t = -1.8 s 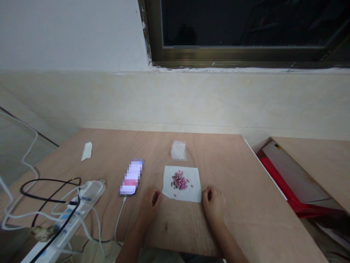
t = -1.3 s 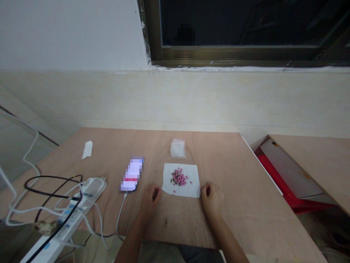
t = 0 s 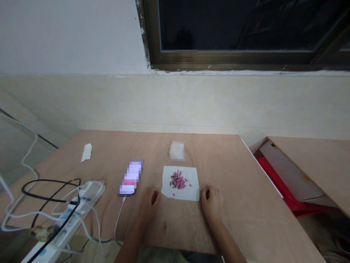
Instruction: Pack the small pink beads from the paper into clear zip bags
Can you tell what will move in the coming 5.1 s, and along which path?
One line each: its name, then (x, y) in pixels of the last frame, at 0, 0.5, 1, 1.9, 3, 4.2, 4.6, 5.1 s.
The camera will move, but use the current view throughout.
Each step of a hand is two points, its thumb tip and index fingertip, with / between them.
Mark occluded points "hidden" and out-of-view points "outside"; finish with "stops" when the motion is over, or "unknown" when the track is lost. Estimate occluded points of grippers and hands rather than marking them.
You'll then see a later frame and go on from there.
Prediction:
clear zip bag: hidden hidden hidden hidden hidden (185, 145) (179, 190) (171, 194)
left hand: (159, 195)/(160, 196) (159, 195)/(159, 197) (159, 195)/(160, 196) (159, 195)/(159, 196) (159, 194)/(159, 196) (158, 194)/(159, 194) (166, 194)/(169, 193) (169, 195)/(168, 199)
right hand: (205, 189)/(205, 193) (205, 189)/(205, 193) (205, 189)/(205, 192) (205, 189)/(205, 193) (205, 188)/(205, 193) (192, 152)/(189, 151) (190, 188)/(189, 193) (172, 192)/(172, 196)

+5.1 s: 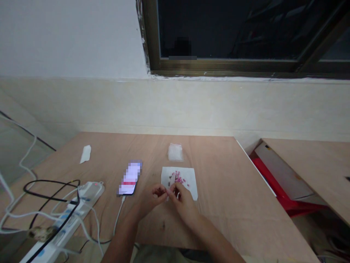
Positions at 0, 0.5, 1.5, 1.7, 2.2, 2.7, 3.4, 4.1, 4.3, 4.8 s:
clear zip bag: (170, 192) (164, 196) (164, 190) (165, 191) (165, 184) (167, 185) (165, 183) (159, 185) (159, 183) (163, 181)
left hand: (168, 193)/(167, 197) (155, 194)/(153, 197) (167, 200)/(166, 182) (167, 201)/(165, 186) (168, 193)/(166, 179) (169, 193)/(167, 179) (168, 191)/(166, 177) (162, 192)/(160, 179) (161, 190)/(159, 178) (164, 187)/(161, 177)
right hand: (170, 190)/(171, 194) (172, 198)/(171, 201) (189, 186)/(188, 186) (189, 185)/(188, 186) (184, 180)/(184, 180) (181, 180)/(180, 182) (184, 178)/(183, 180) (171, 178)/(171, 176) (171, 178)/(172, 175) (167, 175)/(167, 176)

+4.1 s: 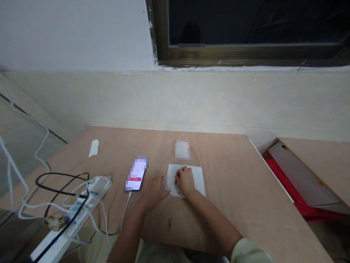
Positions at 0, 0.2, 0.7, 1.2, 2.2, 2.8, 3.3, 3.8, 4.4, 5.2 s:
clear zip bag: (165, 183) (165, 181) (169, 179) (170, 186) (173, 183) (178, 194) (175, 189) (174, 188) (175, 187) (179, 187)
left hand: (168, 190)/(166, 177) (167, 189)/(165, 175) (170, 186)/(167, 175) (172, 194)/(170, 180) (177, 187)/(173, 176) (174, 192)/(174, 186) (169, 187)/(170, 182) (170, 187)/(172, 182) (172, 184)/(175, 179) (172, 182)/(174, 181)
right hand: (177, 176)/(177, 174) (177, 176)/(178, 173) (174, 173)/(173, 174) (190, 186)/(189, 185) (178, 177)/(177, 180) (186, 186)/(185, 184) (188, 189)/(187, 187) (190, 187)/(188, 188) (181, 184)/(179, 184) (187, 179)/(188, 184)

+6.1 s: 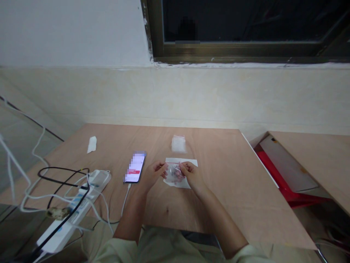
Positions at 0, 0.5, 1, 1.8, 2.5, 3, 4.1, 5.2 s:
left hand: (167, 166)/(168, 167) (167, 165)/(167, 165) (168, 166)/(168, 166) (172, 162)/(173, 165) (174, 168)/(175, 170) (167, 171)/(166, 162) (171, 166)/(171, 170) (169, 171)/(170, 173)
right hand: (180, 164)/(180, 168) (175, 172)/(177, 175) (177, 174)/(178, 178) (176, 170)/(177, 172) (177, 177)/(177, 183) (184, 167)/(183, 168) (183, 163)/(183, 167) (181, 174)/(179, 172)

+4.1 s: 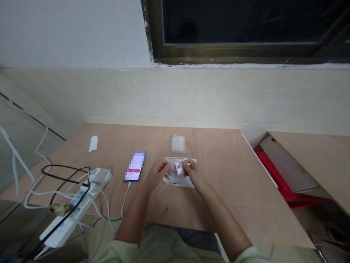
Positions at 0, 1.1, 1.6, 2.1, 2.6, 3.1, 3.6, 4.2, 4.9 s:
left hand: (170, 164)/(171, 168) (168, 169)/(169, 171) (167, 170)/(174, 170) (164, 175)/(166, 173) (161, 171)/(165, 168) (158, 172)/(164, 169) (160, 170)/(164, 167) (163, 174)/(166, 170) (167, 175)/(168, 173)
right hand: (182, 162)/(182, 166) (180, 172)/(178, 170) (183, 172)/(178, 167) (185, 178)/(181, 172) (187, 171)/(185, 170) (185, 177)/(185, 175) (186, 176)/(184, 175) (183, 171)/(183, 172) (182, 171)/(178, 169)

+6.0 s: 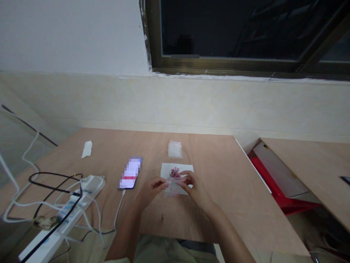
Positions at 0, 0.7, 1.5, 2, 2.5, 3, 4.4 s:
clear zip bag: (172, 187) (174, 192) (172, 186) (216, 181) stops
clear zip bag: hidden hidden hidden hidden (174, 148) (174, 148) (167, 192)
left hand: (168, 185)/(170, 185) (169, 190)/(170, 194) (168, 176)/(169, 180) (153, 184)/(155, 185) (155, 184)/(156, 185) (155, 184)/(156, 185) (166, 190)/(168, 193)
right hand: (179, 182)/(178, 179) (178, 188)/(179, 192) (178, 183)/(177, 186) (221, 181)/(225, 182) (173, 153)/(172, 149) (176, 152)/(174, 152) (168, 187)/(170, 193)

